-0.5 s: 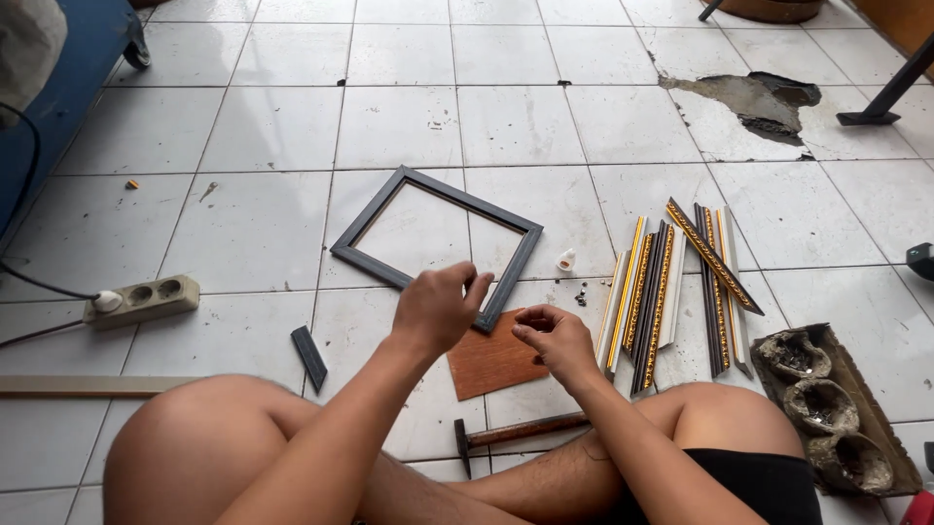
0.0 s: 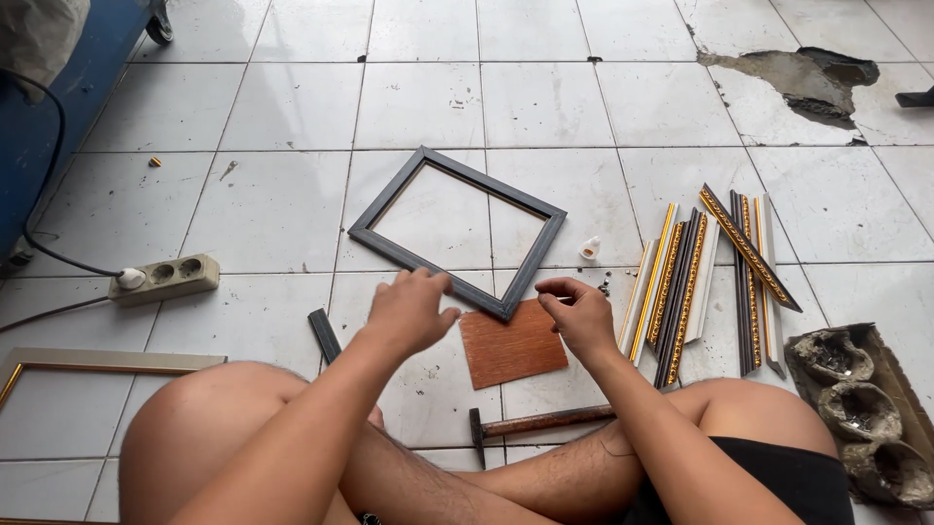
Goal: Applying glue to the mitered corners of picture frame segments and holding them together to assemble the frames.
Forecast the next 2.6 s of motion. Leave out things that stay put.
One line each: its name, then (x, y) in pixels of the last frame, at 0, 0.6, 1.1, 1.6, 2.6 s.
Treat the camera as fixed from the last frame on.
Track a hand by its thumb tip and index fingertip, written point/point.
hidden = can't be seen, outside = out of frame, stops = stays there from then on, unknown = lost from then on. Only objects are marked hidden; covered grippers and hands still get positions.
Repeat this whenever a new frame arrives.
left hand: (450, 312)/(445, 295) (481, 363)/(480, 340) (482, 363)/(483, 340) (485, 364)/(484, 343) (473, 346)/(454, 345)
right hand: (542, 299)/(537, 288) (516, 296)/(502, 268) (513, 303)/(502, 264) (513, 303)/(504, 264) (510, 341)/(522, 346)

